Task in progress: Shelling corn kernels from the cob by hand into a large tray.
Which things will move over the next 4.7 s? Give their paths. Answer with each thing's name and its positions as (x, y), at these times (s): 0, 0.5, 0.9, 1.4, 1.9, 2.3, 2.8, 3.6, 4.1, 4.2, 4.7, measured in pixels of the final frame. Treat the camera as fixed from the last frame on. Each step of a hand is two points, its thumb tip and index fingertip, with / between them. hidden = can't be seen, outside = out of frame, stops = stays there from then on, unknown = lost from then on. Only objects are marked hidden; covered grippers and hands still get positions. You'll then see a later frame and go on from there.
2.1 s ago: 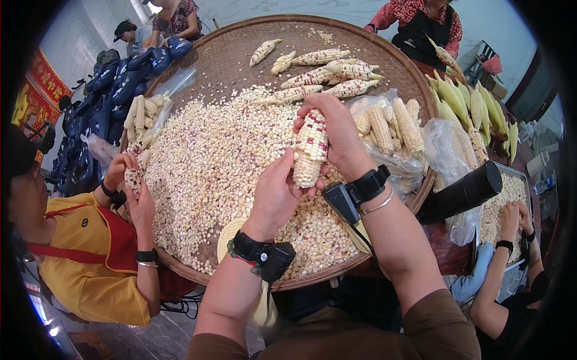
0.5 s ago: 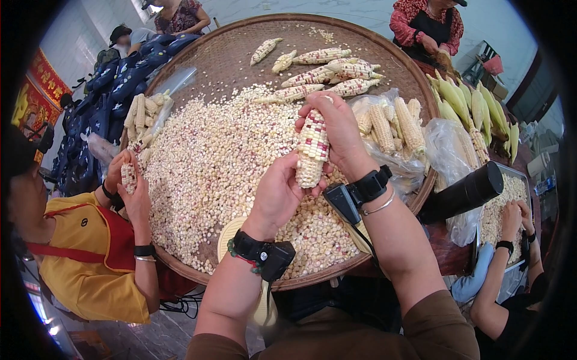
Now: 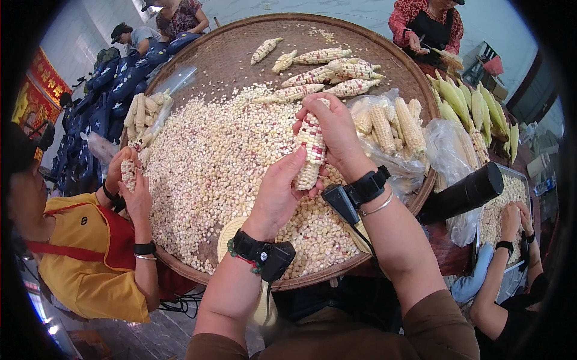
left hand: (296, 149)/(319, 155) (298, 151)/(320, 153) (290, 146)/(317, 149) (288, 147)/(316, 152) (309, 155)/(318, 158) (307, 154)/(322, 158) (290, 152)/(318, 149) (283, 150)/(298, 145) (287, 147)/(290, 132) (287, 147)/(298, 141) (296, 151)/(311, 156)

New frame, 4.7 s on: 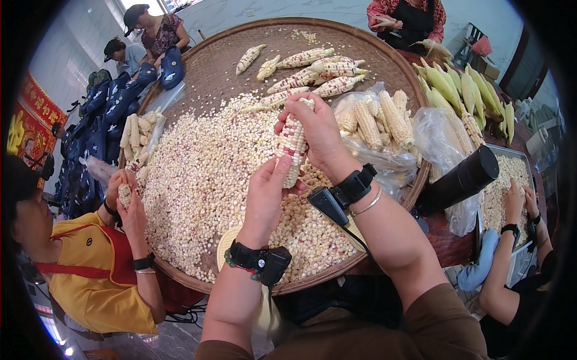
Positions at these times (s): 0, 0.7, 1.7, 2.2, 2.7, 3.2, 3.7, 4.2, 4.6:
left hand: (280, 158)/(297, 161) (270, 159)/(296, 160) (285, 159)/(305, 163) (267, 155)/(301, 155) (289, 160)/(302, 168) (289, 162)/(306, 164) (274, 154)/(300, 162) (273, 155)/(301, 159) (270, 156)/(299, 158)

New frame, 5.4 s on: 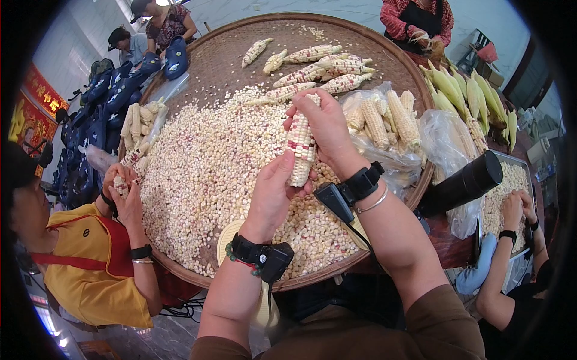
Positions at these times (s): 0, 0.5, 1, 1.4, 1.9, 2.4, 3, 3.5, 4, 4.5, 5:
left hand: (287, 150)/(309, 158) (270, 145)/(306, 153) (291, 151)/(307, 162) (291, 152)/(313, 158) (286, 148)/(309, 158) (288, 152)/(310, 157) (288, 149)/(308, 158) (292, 153)/(309, 162) (295, 155)/(312, 160) (291, 152)/(311, 158) (284, 155)/(311, 158)

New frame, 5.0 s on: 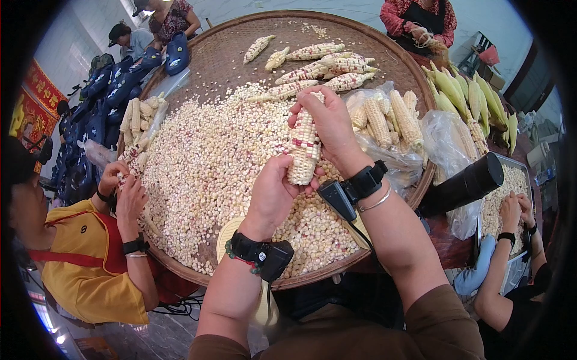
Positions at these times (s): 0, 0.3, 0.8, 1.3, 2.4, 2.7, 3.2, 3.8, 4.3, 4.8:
left hand: (287, 152)/(314, 155) (295, 149)/(314, 155) (305, 153)/(311, 158) (303, 152)/(311, 159) (303, 155)/(310, 161) (305, 157)/(312, 159) (292, 150)/(317, 153) (301, 151)/(307, 154) (302, 154)/(312, 151) (301, 157)/(313, 147)

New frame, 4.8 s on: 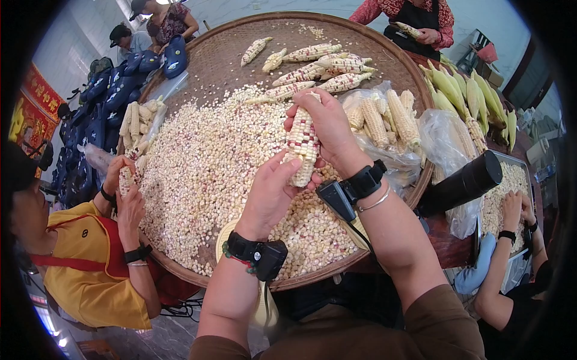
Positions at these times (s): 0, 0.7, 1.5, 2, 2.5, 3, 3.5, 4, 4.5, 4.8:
left hand: (297, 159)/(310, 148) (287, 149)/(308, 149) (297, 154)/(305, 151) (283, 148)/(309, 152) (284, 148)/(309, 152) (285, 150)/(307, 150) (268, 144)/(300, 145) (289, 151)/(303, 153) (289, 152)/(309, 150) (274, 145)/(305, 147)

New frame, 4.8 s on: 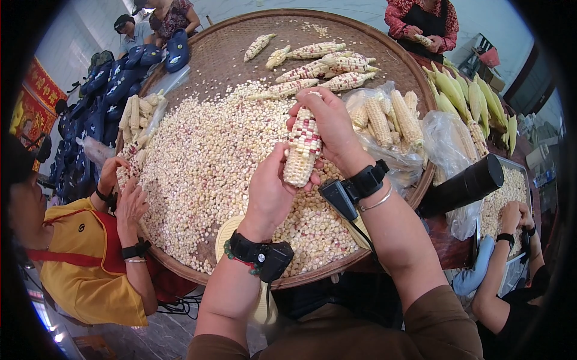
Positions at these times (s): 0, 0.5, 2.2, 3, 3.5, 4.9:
left hand: (279, 142)/(310, 144) (296, 148)/(308, 152) (294, 149)/(315, 150) (299, 150)/(311, 151) (289, 148)/(311, 148) (275, 142)/(307, 146)

